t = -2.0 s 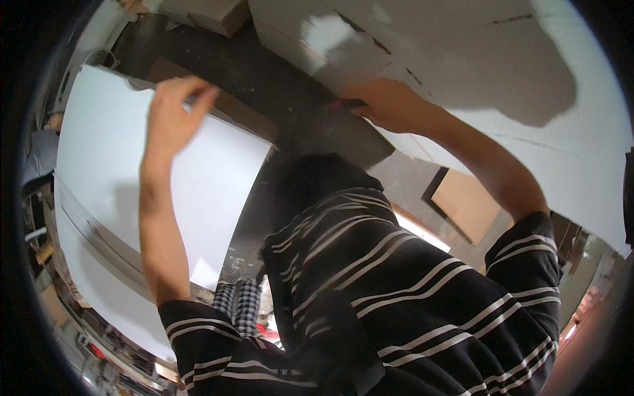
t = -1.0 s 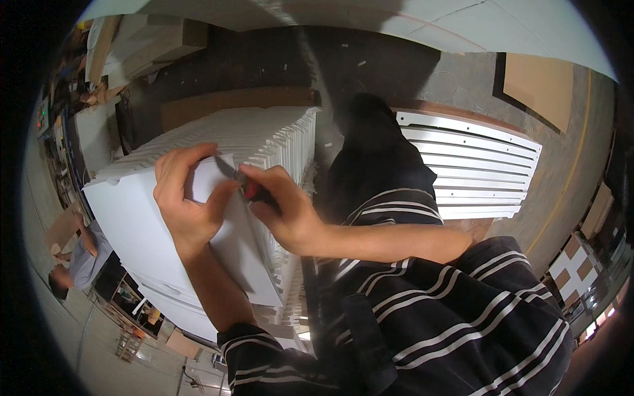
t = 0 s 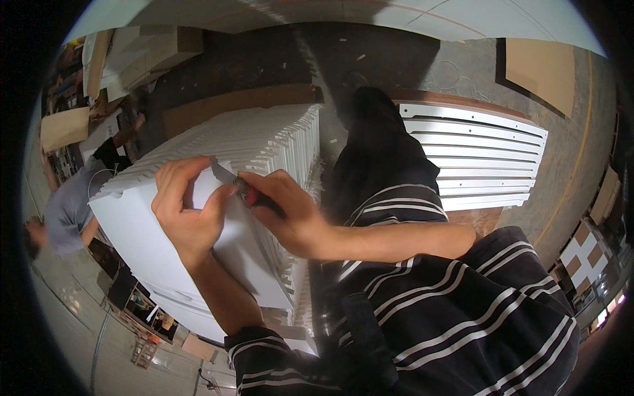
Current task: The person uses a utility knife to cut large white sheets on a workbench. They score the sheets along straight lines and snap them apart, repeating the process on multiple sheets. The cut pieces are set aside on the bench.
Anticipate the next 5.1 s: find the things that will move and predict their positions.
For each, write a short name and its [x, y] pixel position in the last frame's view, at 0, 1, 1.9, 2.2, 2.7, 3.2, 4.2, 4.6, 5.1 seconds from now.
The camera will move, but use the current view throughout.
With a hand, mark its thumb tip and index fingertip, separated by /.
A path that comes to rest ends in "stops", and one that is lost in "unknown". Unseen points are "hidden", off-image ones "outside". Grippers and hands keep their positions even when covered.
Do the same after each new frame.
red and black utility knife: [252, 196] [253, 195] [257, 194] [284, 185] [248, 196] [248, 196] [252, 198] [253, 197] [278, 193]
left hand: [226, 186]/[207, 164] [228, 183]/[208, 162] [232, 181]/[205, 158] [209, 176]/[179, 156] [220, 192]/[198, 166] [224, 189]/[202, 165] [225, 188]/[205, 164] [226, 187]/[200, 161] [226, 182]/[195, 156]
right hand: [255, 213]/[243, 172] [255, 213]/[247, 171] [260, 213]/[253, 173] [286, 201]/[280, 169] [253, 216]/[241, 171] [256, 215]/[245, 172] [257, 215]/[246, 174] [257, 215]/[248, 173] [280, 206]/[275, 176]

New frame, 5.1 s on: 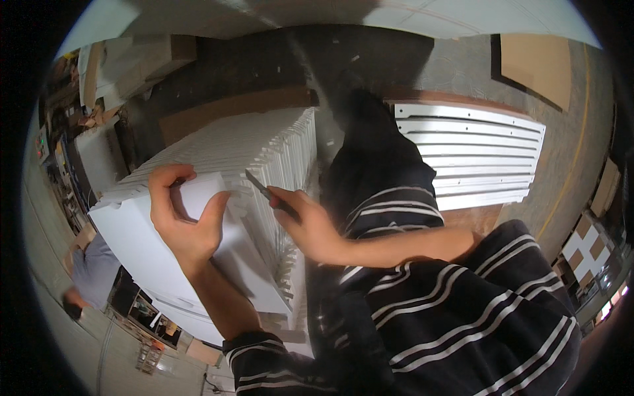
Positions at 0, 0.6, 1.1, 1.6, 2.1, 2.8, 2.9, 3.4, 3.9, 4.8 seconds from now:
red and black utility knife: [274, 200] [326, 153] [281, 161] [292, 136] [299, 132] [283, 127] [278, 129] [270, 130] [276, 133] [269, 130]
large white panel with curved notch: [168, 253] [169, 259] [169, 259] [194, 226] [194, 227] [191, 231] [192, 232] [192, 233] [201, 227] [201, 224]
left hand: [221, 192]/[190, 169] [224, 160]/[222, 168] [96, 181]/[93, 182] [111, 198]/[106, 207] [114, 198]/[106, 205] [118, 193]/[106, 197] [118, 193]/[106, 197] [113, 200]/[103, 206] [115, 211]/[108, 220] [117, 209]/[108, 215]
right hand: [276, 213]/[271, 184] [325, 169]/[322, 139] [310, 161]/[270, 154] [324, 135]/[277, 134] [326, 131]/[282, 127] [305, 125]/[262, 123] [298, 125]/[257, 125] [287, 125]/[251, 129] [293, 128]/[261, 131] [289, 129]/[251, 133]

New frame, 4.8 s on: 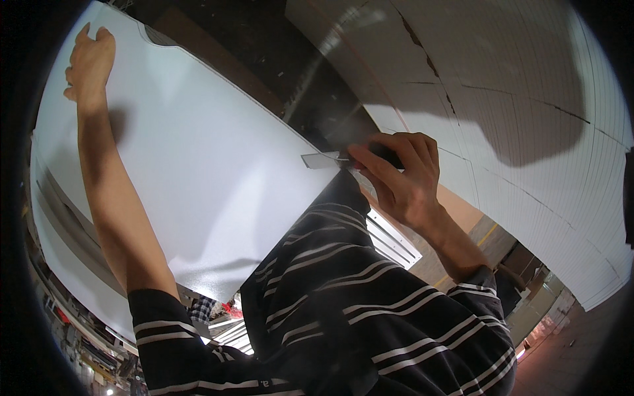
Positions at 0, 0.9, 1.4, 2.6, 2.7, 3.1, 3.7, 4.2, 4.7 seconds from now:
red and black utility knife: [356, 158] [346, 145] [327, 125] [260, 68] [255, 62] [247, 49] [240, 35] [217, 30] [201, 28]
large white panel with curved notch: [163, 147] [165, 143] [165, 139] [153, 123] [151, 123] [148, 119] [144, 120] [142, 123] [137, 119]
thin curled white trim strip: [339, 158] [335, 157] [326, 152] [210, 42] [210, 38] [197, 32] [180, 39] [153, 48] [171, 43]
right hand: [359, 168]/[352, 151] [354, 149]/[342, 135] [334, 133]/[324, 116] [281, 76]/[260, 57] [272, 70]/[255, 54] [270, 54]/[242, 38] [256, 31]/[226, 28] [232, 30]/[209, 23] [211, 34]/[194, 23]

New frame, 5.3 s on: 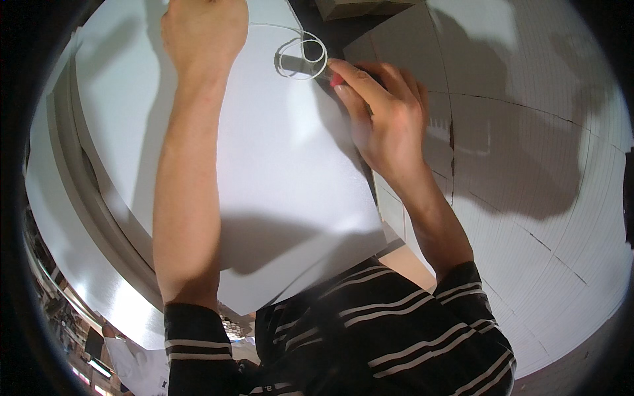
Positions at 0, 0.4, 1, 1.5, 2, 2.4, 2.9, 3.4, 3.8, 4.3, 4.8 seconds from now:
red and black utility knife: [336, 75] [333, 73] [327, 58] [328, 48] [332, 37] [342, 47] [333, 39] [326, 23] [318, 6] outside outside
large white panel with curved notch: [228, 114] [229, 112] [229, 112] [230, 108] [232, 104] [234, 110] [233, 114] [234, 118] [239, 117] [188, 102] [184, 87]
thin curled white trim strip: [300, 57] [301, 54] [317, 37] [324, 18] [325, 10] [329, 13] [328, 10] outside outside outside outside
right hand: [345, 90]/[338, 70] [340, 86]/[336, 64] [336, 68]/[331, 49] [335, 55]/[331, 38] [335, 47]/[329, 30] [343, 57]/[336, 38] [342, 47]/[332, 28] [330, 33]/[323, 16] [323, 16]/[316, 2] outside outside

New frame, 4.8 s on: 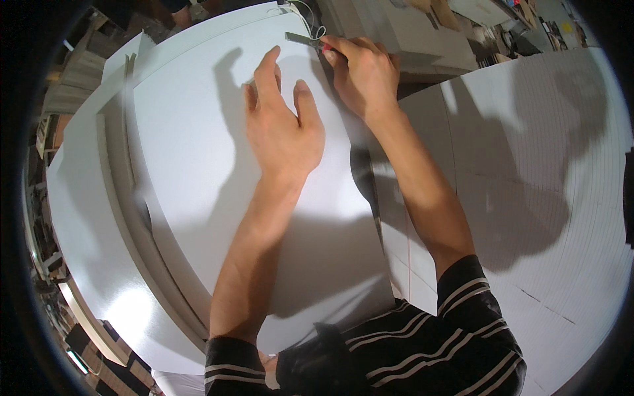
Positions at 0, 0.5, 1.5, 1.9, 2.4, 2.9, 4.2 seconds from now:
red and black utility knife: [325, 47] [320, 27] [345, 14] [354, 25] [306, 4] [351, 45] [374, 32]
large white panel with curved notch: [248, 168] [246, 157] [249, 150] [237, 159] [240, 178] [250, 187] hidden
thin curled white trim strip: [312, 25] [303, 10] [335, 2] hidden hidden hidden hidden
left hand: [299, 87]/[276, 52] [306, 87]/[283, 51] [333, 96]/[311, 55] [324, 99]/[310, 53] [322, 156]/[328, 106] [315, 96]/[296, 65] unknown
right hand: [331, 52]/[327, 42] [326, 34]/[322, 24] [341, 13]/[340, 12] [346, 32]/[356, 33] [282, 15]/[291, 16] [327, 38]/[334, 44] [394, 49]/[378, 49]

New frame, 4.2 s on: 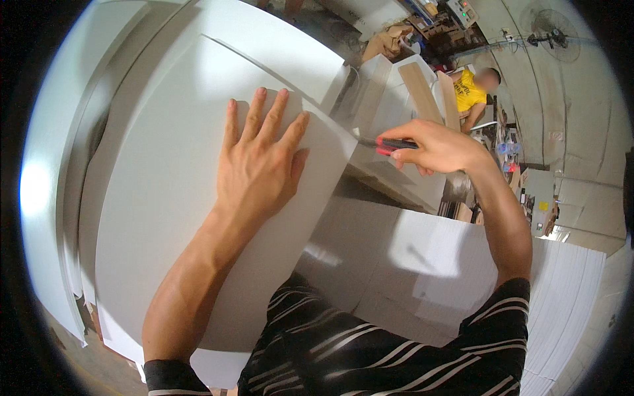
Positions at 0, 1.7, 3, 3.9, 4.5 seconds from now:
red and black utility knife: [388, 146] [347, 178] [292, 257] [270, 283] [286, 262]
large white panel with curved notch: hidden [221, 188] [216, 189] [210, 169] [215, 176]
right hand: [393, 170]/[379, 160] [330, 168]/[325, 142] [277, 255]/[273, 240] [256, 279]/[242, 268] [279, 259]/[287, 242]

